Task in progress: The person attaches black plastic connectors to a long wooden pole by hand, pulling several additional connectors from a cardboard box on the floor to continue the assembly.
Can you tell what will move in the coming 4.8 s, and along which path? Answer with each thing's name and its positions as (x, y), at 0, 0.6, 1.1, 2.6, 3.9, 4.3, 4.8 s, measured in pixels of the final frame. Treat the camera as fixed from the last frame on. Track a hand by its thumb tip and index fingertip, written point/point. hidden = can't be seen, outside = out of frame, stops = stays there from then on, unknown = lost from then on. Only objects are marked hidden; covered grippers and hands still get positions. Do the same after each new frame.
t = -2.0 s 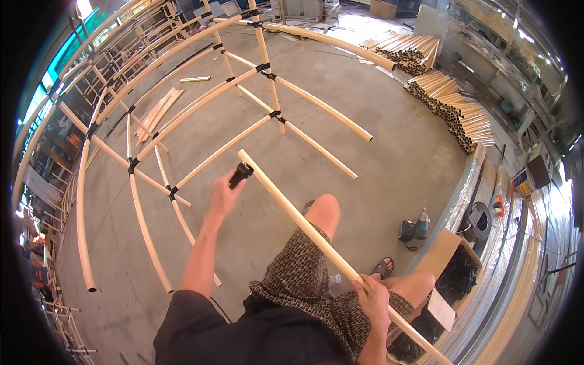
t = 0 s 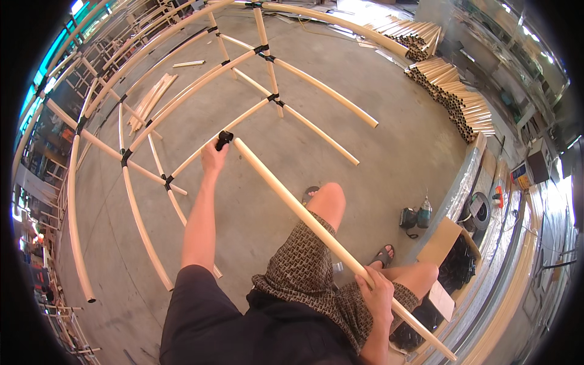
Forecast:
long wooden pole: (330, 242) (344, 247) (344, 247) (344, 247) (331, 240) stops
short black plastic connector: (224, 140) (315, 196) (326, 213) (321, 215) (231, 140) stops
left hand: (228, 145)/(223, 143) (309, 212)/(315, 193) (320, 229)/(326, 205) (314, 232)/(320, 208) (233, 148)/(231, 144) stops
right hand: (358, 277)/(367, 268) (320, 211)/(330, 189) (326, 225)/(334, 200) (324, 227)/(328, 205) (347, 261)/(352, 254) stops

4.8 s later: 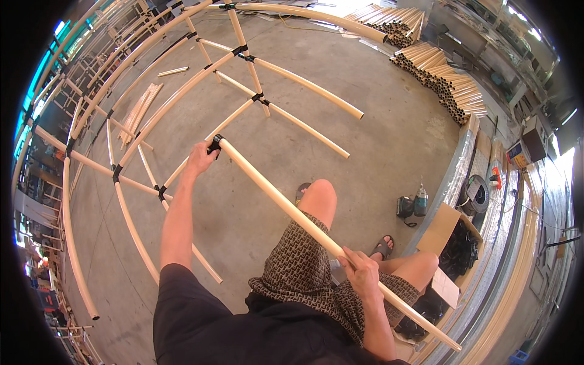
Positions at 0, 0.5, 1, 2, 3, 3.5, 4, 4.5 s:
short black plastic connector: (214, 144) (217, 146) (217, 149) (218, 150) (220, 149) (229, 151) (275, 192) (288, 206)
left hand: (217, 151)/(213, 148) (217, 154)/(213, 150) (219, 157)/(215, 152) (222, 156)/(224, 138) (225, 155)/(222, 138) (230, 162)/(225, 134) (277, 199)/(268, 167) (289, 213)/(278, 176)
right hand: (340, 258)/(345, 249) (339, 258)/(343, 248) (338, 260)/(343, 250) (336, 260)/(343, 250) (337, 258)/(343, 249) (336, 260)/(343, 246) (347, 268)/(358, 258) (355, 260)/(363, 260)

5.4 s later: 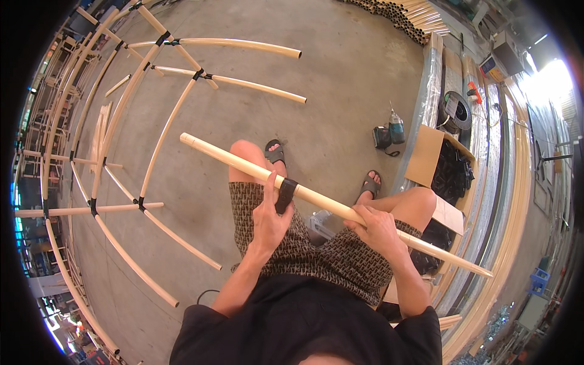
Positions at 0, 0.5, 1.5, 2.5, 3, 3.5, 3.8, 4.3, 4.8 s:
left hand: (289, 202)/(272, 170) (297, 201)/(280, 171) (292, 196)/(284, 169) (293, 194)/(285, 168) (295, 195)/(288, 169) (286, 197)/(278, 181) (291, 197)/(301, 190) (291, 202)/(303, 198) (292, 203)/(303, 197)
right hand: (348, 222)/(355, 212) (349, 218)/(355, 207) (346, 218)/(352, 203) (345, 217)/(352, 203) (345, 217)/(352, 202) (347, 217)/(352, 205) (350, 217)/(355, 208) (355, 214)/(357, 212) (356, 209)/(355, 213)

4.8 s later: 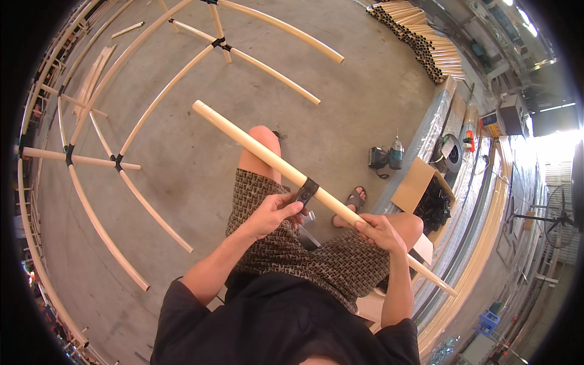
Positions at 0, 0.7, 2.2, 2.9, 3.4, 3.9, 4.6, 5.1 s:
long wooden pole: (331, 203) (332, 203) (336, 211) (334, 208) (358, 228) (364, 228) (373, 223) (366, 221)
short black plastic connector: (306, 193) (295, 191) (295, 192) (294, 189) hidden hidden (303, 146) (293, 156)
left hand: (300, 205)/(309, 201) (292, 197)/(300, 194) (285, 196)/(294, 196) (284, 195)/(292, 196) (276, 184)/(283, 184) (279, 180)/(291, 179) (303, 160)/(301, 158) (301, 172)/(289, 165)
right hand: (356, 223)/(352, 226) (304, 198)/(307, 189) (301, 196)/(301, 186) (300, 195)/(295, 184) (287, 185)/(291, 181) (291, 172)/(293, 170) (385, 324)/(387, 321) (304, 350)/(305, 359)

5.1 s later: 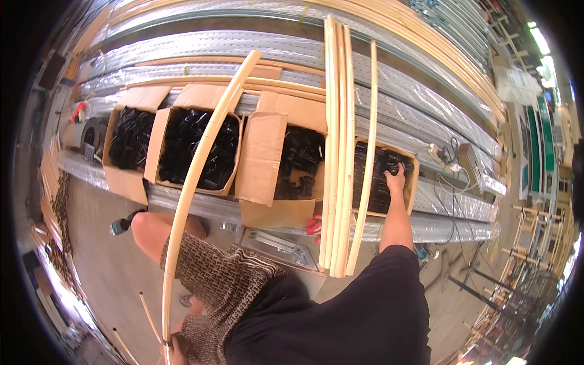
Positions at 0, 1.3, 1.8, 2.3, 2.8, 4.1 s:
long wooden pole: (182, 208) (199, 215) (208, 214) (209, 217) (205, 226) (201, 247)
short black plastic connector: (167, 344) hidden (160, 341) (155, 343) stops
long black plastic connector: (392, 168) (324, 125) (297, 48) (282, 48) (272, 48) (285, 56)
left hand: (171, 335)/(175, 334) (172, 312)/(167, 305) (179, 309)/(172, 304) (175, 313)/(169, 309) (176, 316)/(170, 312) (178, 310)/(166, 307)
right hand: (387, 173)/(401, 165) (323, 136)/(325, 123) (294, 53)/(300, 50) (285, 53)/(283, 46) (279, 54)/(277, 44) (291, 68)/(280, 49)

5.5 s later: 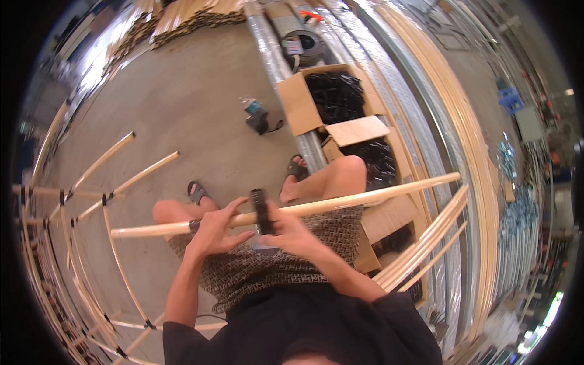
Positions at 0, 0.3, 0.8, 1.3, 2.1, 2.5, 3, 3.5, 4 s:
long wooden pole: (287, 212) (288, 208) (289, 194) (277, 205) (298, 202) stops
short black plastic connector: (195, 226) (183, 219) (180, 219) (183, 223) (189, 231) stops
long black plastic connector: (261, 213) (234, 213) (215, 209) (221, 210) (241, 214) stops
black plastic connector: hidden hidden hidden hidden (394, 230) (375, 222) (367, 217) (370, 214) (411, 203)
left hand: (247, 230)/(242, 199) (234, 217)/(223, 205) (218, 207)/(208, 212) (203, 201)/(199, 206) (362, 226)/(365, 213) (365, 217)/(375, 202) (353, 210)/(368, 195) (359, 205)/(372, 191) (367, 198)/(373, 184)
right hand: (264, 239)/(265, 195) (264, 249)/(256, 216) (384, 249)/(384, 249) (374, 238)/(378, 242) (388, 242)/(395, 235) (371, 236)/(385, 224) (361, 230)/(376, 219) (363, 228)/(375, 216) (408, 213)/(417, 206)

